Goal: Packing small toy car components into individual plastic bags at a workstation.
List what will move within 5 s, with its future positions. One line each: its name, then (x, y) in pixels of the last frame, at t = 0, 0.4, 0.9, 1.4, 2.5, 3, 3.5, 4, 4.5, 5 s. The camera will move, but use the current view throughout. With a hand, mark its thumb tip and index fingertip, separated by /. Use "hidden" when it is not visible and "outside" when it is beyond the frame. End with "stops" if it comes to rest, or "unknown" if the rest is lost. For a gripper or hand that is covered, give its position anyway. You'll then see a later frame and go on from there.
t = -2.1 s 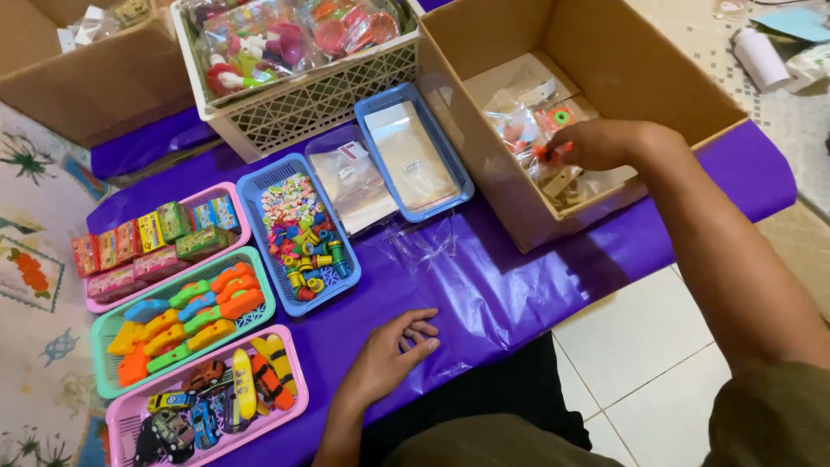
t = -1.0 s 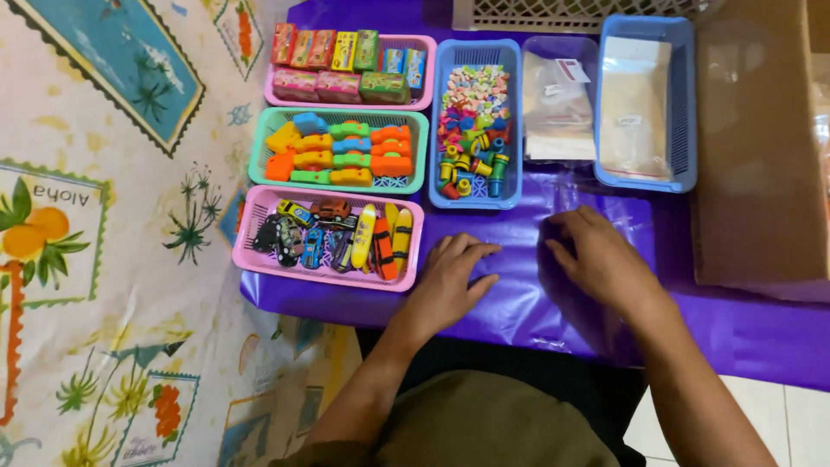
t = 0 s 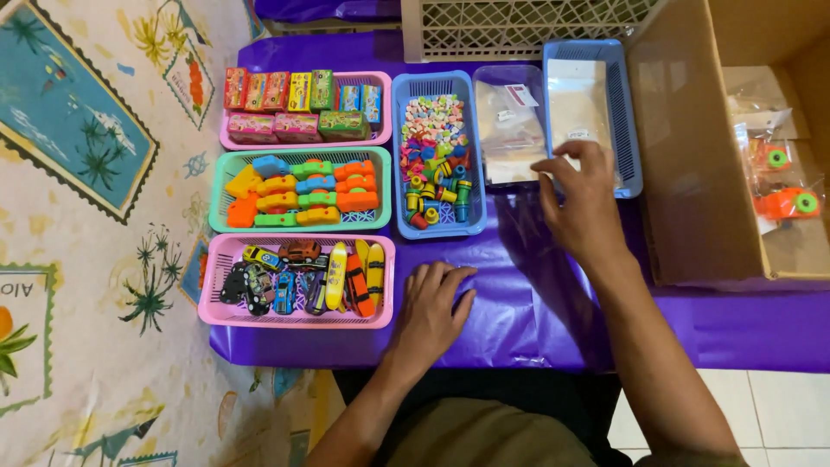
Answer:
small clear plastic bag: hidden (510, 164) (517, 206) (509, 317) (500, 322) (499, 322) (496, 320) stops
left hand: (471, 293)/(474, 272) (473, 295)/(477, 274) (487, 301)/(475, 259) (494, 295)/(493, 283) (483, 310)/(482, 301) (486, 310)/(480, 290) (483, 309)/(477, 284) stops
right hand: (543, 176)/(537, 170) (513, 179)/(509, 163) (551, 191)/(548, 180) (544, 295)/(529, 307) (524, 310)/(517, 304) (515, 314)/(512, 299) (515, 316)/(514, 297) (519, 311)/(515, 295) (510, 310)/(507, 293) (506, 312)/(507, 288)

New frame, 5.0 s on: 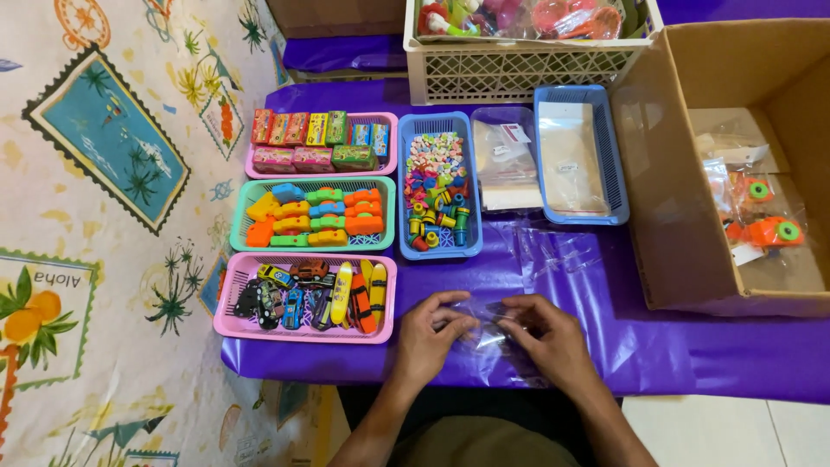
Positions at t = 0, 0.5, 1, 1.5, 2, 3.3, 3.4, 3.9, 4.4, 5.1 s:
small clear plastic bag: (486, 331) (490, 334) (492, 331) (492, 329) (495, 328) (480, 312) stops
green and yellow cylindrical toy: hidden hidden hidden hidden hidden hidden hidden hidden (437, 195) (472, 315)
left hand: (475, 319)/(469, 295) (477, 325)/(470, 294) (481, 327)/(468, 295) (476, 316)/(464, 291) (476, 315)/(462, 292) (467, 317)/(468, 293) (467, 316)/(471, 298) (459, 309)/(464, 287) (469, 311)/(464, 285) (466, 318)/(465, 302)
right hand: (501, 326)/(503, 304) (500, 334)/(505, 307) (490, 341)/(513, 280) (503, 326)/(537, 329) (525, 312)/(546, 307) (517, 324)/(485, 321) (517, 310)/(490, 321) (442, 211)/(439, 198) (442, 205)/(438, 186) (462, 327)/(471, 315)

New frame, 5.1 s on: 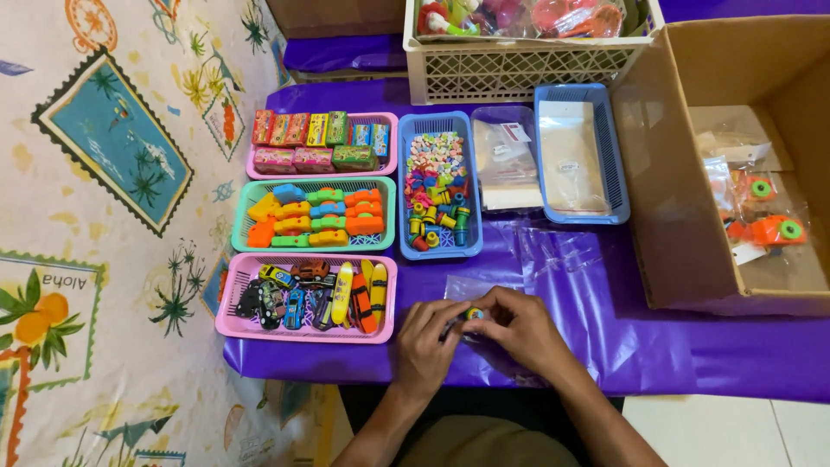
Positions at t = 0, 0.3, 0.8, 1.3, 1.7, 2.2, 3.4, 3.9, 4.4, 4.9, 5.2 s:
right hand: (463, 327)/(472, 315) (469, 326)/(477, 320) (468, 325)/(474, 321) (474, 312)/(477, 320) (472, 314)/(474, 323) (472, 316)/(471, 318) (471, 324)/(475, 323) (469, 324)/(474, 323) (468, 324)/(474, 322) (476, 317)/(481, 327) (474, 316)/(479, 326)

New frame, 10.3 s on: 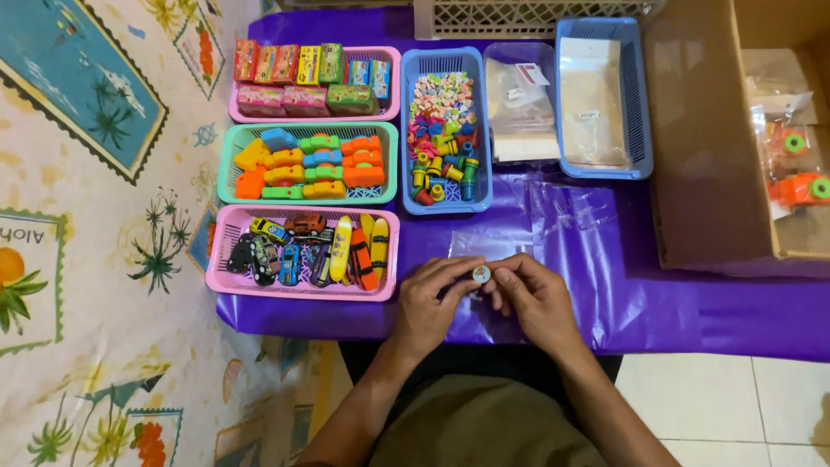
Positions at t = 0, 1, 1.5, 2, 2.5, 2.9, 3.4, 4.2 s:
green and yellow cylindrical toy: (481, 275) (495, 272) (498, 271) (500, 274) (502, 272) (502, 274) (499, 277) (502, 270)
left hand: (480, 279)/(485, 260) (496, 278)/(497, 256) (497, 276)/(496, 257) (491, 273)/(492, 261) (495, 277)/(495, 261) stops
right hand: (499, 269)/(484, 267) (508, 278)/(511, 256) (508, 282)/(512, 258) (500, 286)/(506, 261) (505, 283)/(513, 258) (505, 286)/(510, 261) (503, 286)/(505, 265) (507, 277)/(507, 257)

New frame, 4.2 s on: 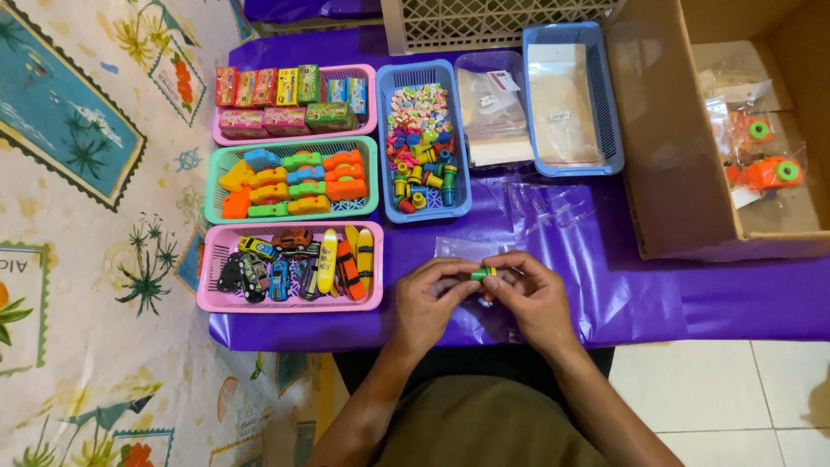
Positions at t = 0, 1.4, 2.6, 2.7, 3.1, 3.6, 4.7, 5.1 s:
left hand: (479, 281)/(476, 264) (482, 277)/(481, 259) (489, 277)/(486, 254) (488, 277)/(486, 255) (492, 276)/(498, 266) (492, 278)/(497, 266) (498, 280)/(494, 263) (499, 279)/(493, 260)
right hand: (490, 280)/(489, 261) (498, 279)/(501, 258) (503, 276)/(506, 255) (502, 278)/(505, 256) (500, 277)/(504, 258) (503, 276)/(508, 253) stops

